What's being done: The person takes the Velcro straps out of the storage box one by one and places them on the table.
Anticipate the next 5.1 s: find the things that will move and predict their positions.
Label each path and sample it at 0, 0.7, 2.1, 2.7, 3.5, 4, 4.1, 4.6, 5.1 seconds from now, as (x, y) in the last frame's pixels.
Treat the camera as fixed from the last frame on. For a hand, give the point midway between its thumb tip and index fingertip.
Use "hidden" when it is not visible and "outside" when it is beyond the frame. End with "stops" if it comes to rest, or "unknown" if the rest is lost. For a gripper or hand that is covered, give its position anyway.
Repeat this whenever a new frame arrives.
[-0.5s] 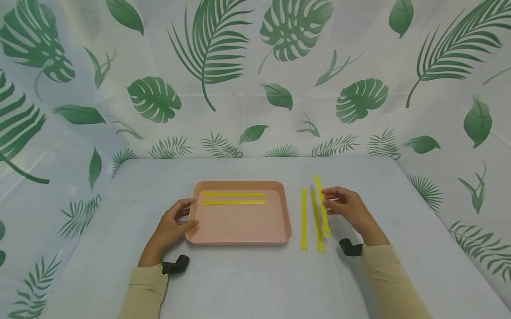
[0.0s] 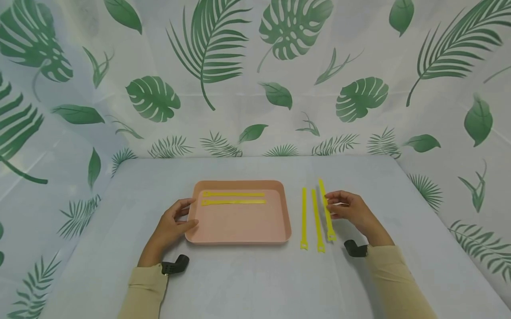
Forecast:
yellow Velcro strap: (327, 210) (328, 217) (299, 214) stops
right hand: (333, 202) (334, 211) (333, 202) (317, 197) (299, 190) (287, 187) (285, 186) (274, 184) (261, 185)

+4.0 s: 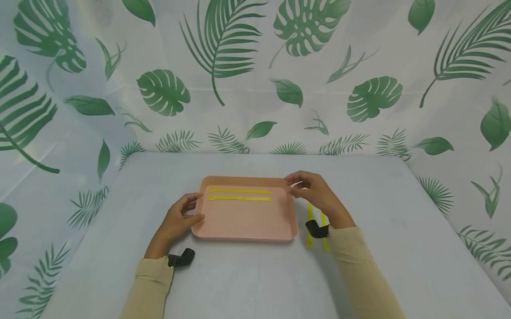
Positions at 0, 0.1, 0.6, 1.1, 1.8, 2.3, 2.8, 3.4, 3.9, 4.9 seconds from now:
yellow Velcro strap: (240, 198) (240, 198) (240, 198) (240, 198) (240, 198) (240, 198) (238, 199) (239, 201) (240, 196) (249, 191)
right hand: (295, 185) (293, 185) (282, 183) (268, 183) (255, 190) (253, 195) (254, 197) (257, 198) (258, 194) (266, 186)

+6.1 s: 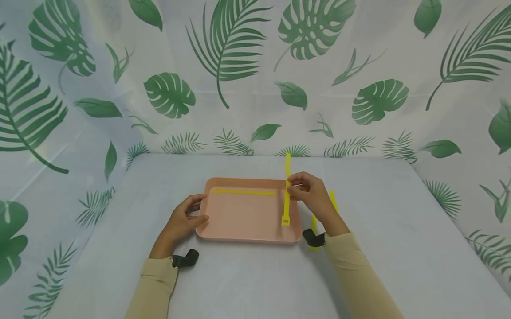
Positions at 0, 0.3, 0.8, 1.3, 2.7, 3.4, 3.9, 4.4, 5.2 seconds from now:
yellow Velcro strap: (287, 190) (297, 192) (310, 195) (321, 199) (350, 213) (350, 219) stops
right hand: (296, 185) (305, 185) (318, 189) (329, 194) (356, 207) (357, 214) (357, 217) (357, 206) (333, 195)

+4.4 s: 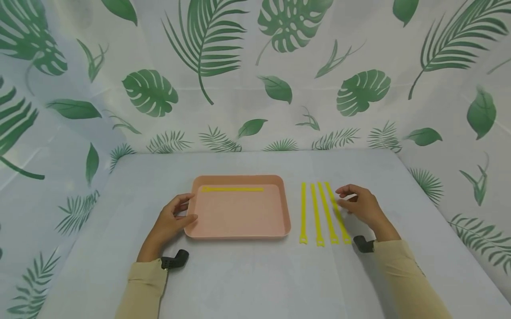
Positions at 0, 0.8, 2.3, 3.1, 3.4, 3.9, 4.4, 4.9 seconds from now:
right hand: (344, 198) (320, 188) (275, 179) (257, 179) (251, 179) (246, 182) stops

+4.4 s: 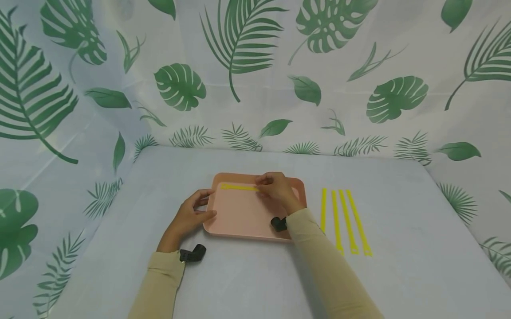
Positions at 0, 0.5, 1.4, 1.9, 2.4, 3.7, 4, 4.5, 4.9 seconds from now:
yellow Velcro strap: (251, 188) (251, 188) (251, 191) (251, 189) (253, 181) (281, 191) (288, 192) (305, 195) (319, 195)
right hand: (265, 185) (266, 186) (269, 190) (269, 188) (270, 183) (290, 184) (297, 186) (314, 187) (327, 188)

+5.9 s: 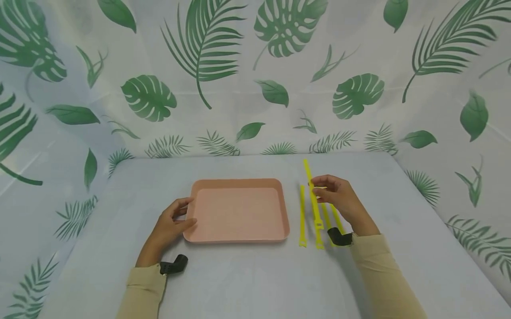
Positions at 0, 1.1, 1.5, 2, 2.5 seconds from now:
yellow Velcro strap: (313, 195) (335, 202) (340, 204) (345, 209) (346, 213)
right hand: (320, 187) (340, 193) (346, 195) (350, 200) (351, 205)

